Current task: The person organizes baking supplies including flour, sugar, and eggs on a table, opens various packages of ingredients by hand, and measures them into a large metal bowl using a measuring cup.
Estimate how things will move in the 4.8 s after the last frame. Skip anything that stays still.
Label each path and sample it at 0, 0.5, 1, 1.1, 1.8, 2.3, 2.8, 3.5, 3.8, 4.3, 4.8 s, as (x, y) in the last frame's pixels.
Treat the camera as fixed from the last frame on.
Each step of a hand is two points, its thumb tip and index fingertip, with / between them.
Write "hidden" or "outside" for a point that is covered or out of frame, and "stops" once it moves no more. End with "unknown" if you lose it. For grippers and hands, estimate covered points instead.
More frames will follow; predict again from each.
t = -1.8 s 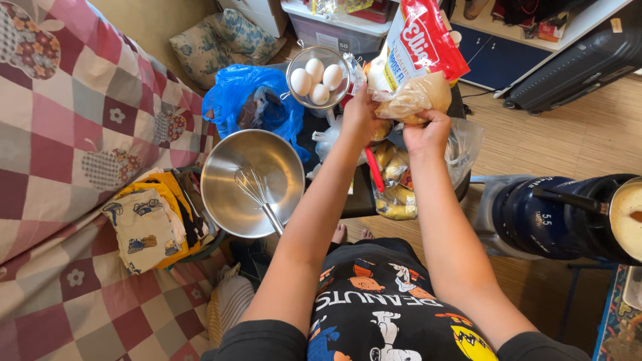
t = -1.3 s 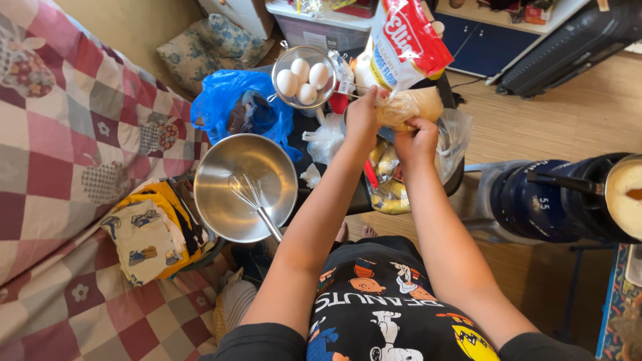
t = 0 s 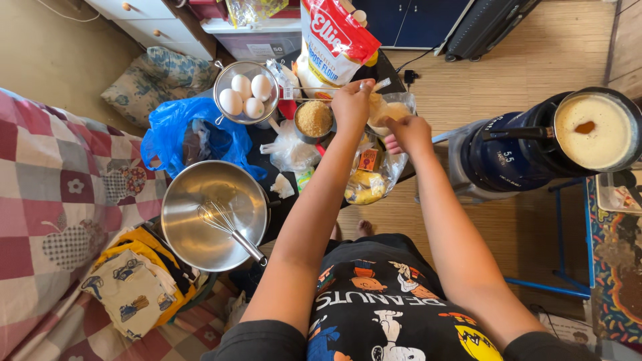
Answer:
clear plastic bag of brown sugar: (388, 113) (379, 111) (385, 113) (388, 112) (410, 108) (393, 113) (215, 207) (221, 192) (212, 187) (205, 178) (253, 139)
left hand: (369, 82)/(369, 82) (369, 80)/(370, 79) (376, 74)/(374, 76) (378, 73)/(372, 87) (379, 79)/(378, 79) (322, 69)/(339, 69) (231, 125)/(240, 120) (266, 145)/(249, 136) (244, 143)/(235, 136) (235, 136)/(229, 132) (277, 88)/(266, 86)
right hand: (386, 116)/(389, 127) (385, 100)/(384, 94) (392, 92)/(395, 91) (395, 90)/(399, 88) (414, 64)/(417, 65) (380, 29)/(384, 31) (254, 98)/(256, 96) (258, 108)/(259, 107) (275, 128)/(268, 125) (258, 150)/(254, 128) (279, 98)/(287, 99)

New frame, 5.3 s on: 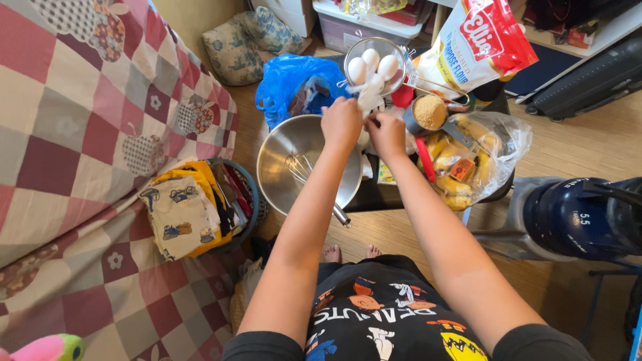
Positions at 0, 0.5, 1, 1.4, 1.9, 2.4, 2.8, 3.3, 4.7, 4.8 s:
gray measuring cup: (427, 113) (427, 113) (442, 112) (438, 116) (379, 113) (314, 141) (316, 145) (323, 145) (322, 143) (327, 140)
left hand: (358, 107)/(355, 111) (391, 114)/(389, 108) (406, 122)/(398, 112) (406, 129)/(405, 126) (336, 95)/(340, 90) (283, 119)/(299, 110) (292, 118)/(305, 111) (322, 126)/(312, 105) (298, 127)/(295, 110) (301, 128)/(297, 111)
right hand: (366, 119)/(367, 120) (427, 130)/(429, 130) (442, 135)/(447, 132) (439, 129)/(443, 132) (395, 113)/(401, 116) (348, 134)/(353, 135) (353, 135)/(358, 136) (352, 136)/(357, 137) (358, 134)/(360, 139) (361, 131)/(365, 134)

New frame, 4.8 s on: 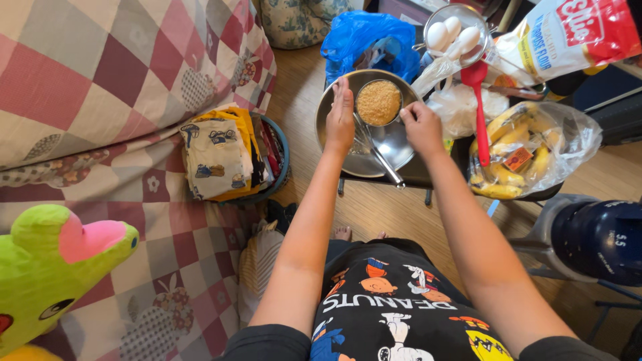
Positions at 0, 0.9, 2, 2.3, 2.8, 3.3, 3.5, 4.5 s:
gray measuring cup: (379, 102) (387, 101) (381, 100) (380, 108) (388, 106) (393, 102) (405, 93) (391, 104)
left hand: (346, 93)/(343, 78) (363, 127)/(344, 120) (369, 116)/(361, 94) (385, 128)/(362, 86) (397, 116)/(387, 99) (394, 111)/(387, 99) (377, 94)/(366, 71) (370, 108)/(366, 98)
right hand: (401, 110)/(404, 114) (406, 127)/(403, 114) (413, 122)/(405, 115) (410, 135)/(408, 124) (404, 139)/(403, 128) (401, 137)/(408, 122) (411, 119)/(419, 116) (396, 132)/(411, 123)

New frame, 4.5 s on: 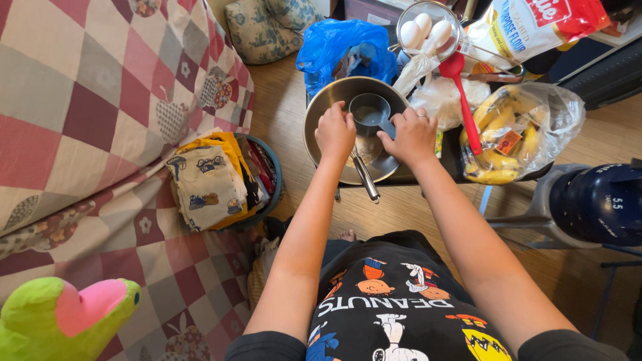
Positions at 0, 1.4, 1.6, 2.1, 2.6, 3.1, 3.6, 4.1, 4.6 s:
clear plastic bag of brown sugar: (415, 71) (424, 56) (431, 48) (396, 83) (379, 93) (373, 106) (367, 107) (367, 102) (370, 94)
left hand: (350, 115)/(345, 105) (417, 41)/(409, 48) (411, 26)/(406, 34) (357, 108)/(346, 108) (356, 88)/(360, 75) (370, 93)/(361, 88) (358, 95)/(356, 88) (351, 114)/(344, 112) (346, 113)/(342, 113)
right hand: (379, 135)/(393, 124) (429, 73)/(421, 79) (438, 63)/(409, 69) (398, 88)/(414, 64) (374, 101)/(381, 70) (372, 112)/(362, 68) (374, 96)/(377, 92) (378, 90)/(380, 92) (385, 75)/(386, 78)

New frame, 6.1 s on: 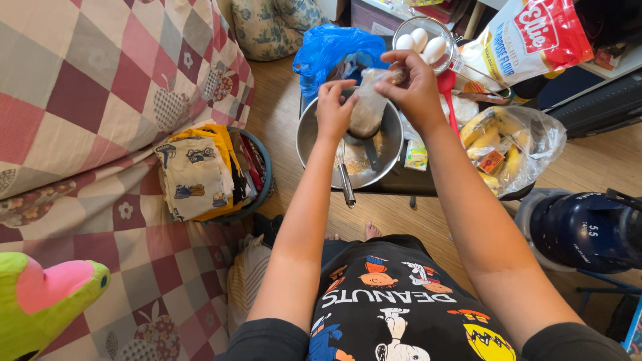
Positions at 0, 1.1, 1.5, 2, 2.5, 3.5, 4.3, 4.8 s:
clear plastic bag of brown sugar: (369, 103) (371, 107) (367, 102) (365, 120) (367, 114) (369, 108) (377, 101) (375, 105)
left hand: (355, 99)/(351, 88) (379, 84)/(372, 81) (341, 129)/(341, 120) (341, 127)/(342, 116) (339, 130)/(343, 115) (341, 130)/(342, 114) (349, 114)/(349, 99) (357, 113)/(357, 101)
right hand: (378, 85)/(384, 60) (377, 87)/(380, 83) (371, 78)/(380, 73) (367, 109)/(369, 98) (372, 98)/(372, 90) (372, 89)/(378, 75) (384, 84)/(391, 65) (375, 89)/(384, 67)

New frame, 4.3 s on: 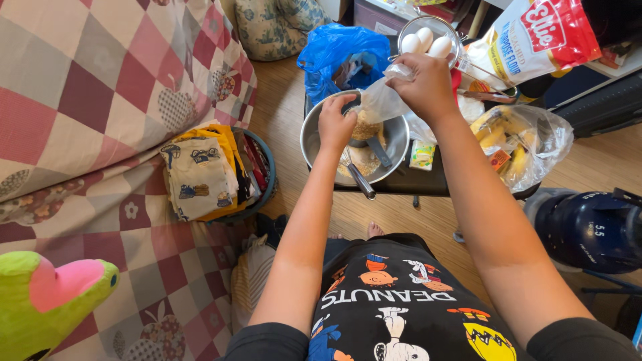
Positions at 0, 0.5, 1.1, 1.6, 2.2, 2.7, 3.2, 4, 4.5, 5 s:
clear plastic bag of brown sugar: (381, 100) (379, 104) (383, 104) (377, 108) (377, 115) (372, 114) (376, 118) (360, 98) (336, 121) (331, 118)
gray measuring cup: (364, 131) (364, 131) (364, 131) (364, 131) (364, 131) (364, 131) (370, 128) (377, 123) (364, 123) (363, 116)
left hand: (352, 113)/(352, 99) (361, 112)/(360, 100) (357, 116)/(353, 101) (355, 108)/(355, 103) (354, 121)/(360, 110) (358, 116)/(355, 102) (363, 104)/(361, 100) (355, 100)/(348, 104) (336, 128)/(334, 125) (329, 121)/(327, 118)
right hand: (388, 83)/(396, 65) (379, 88)/(388, 66) (390, 85)/(395, 69) (382, 97)/(396, 89) (385, 90)/(386, 71) (384, 109)/(387, 102) (397, 108)/(387, 114) (394, 130)/(397, 122) (378, 142)/(376, 139) (386, 138)/(381, 132)

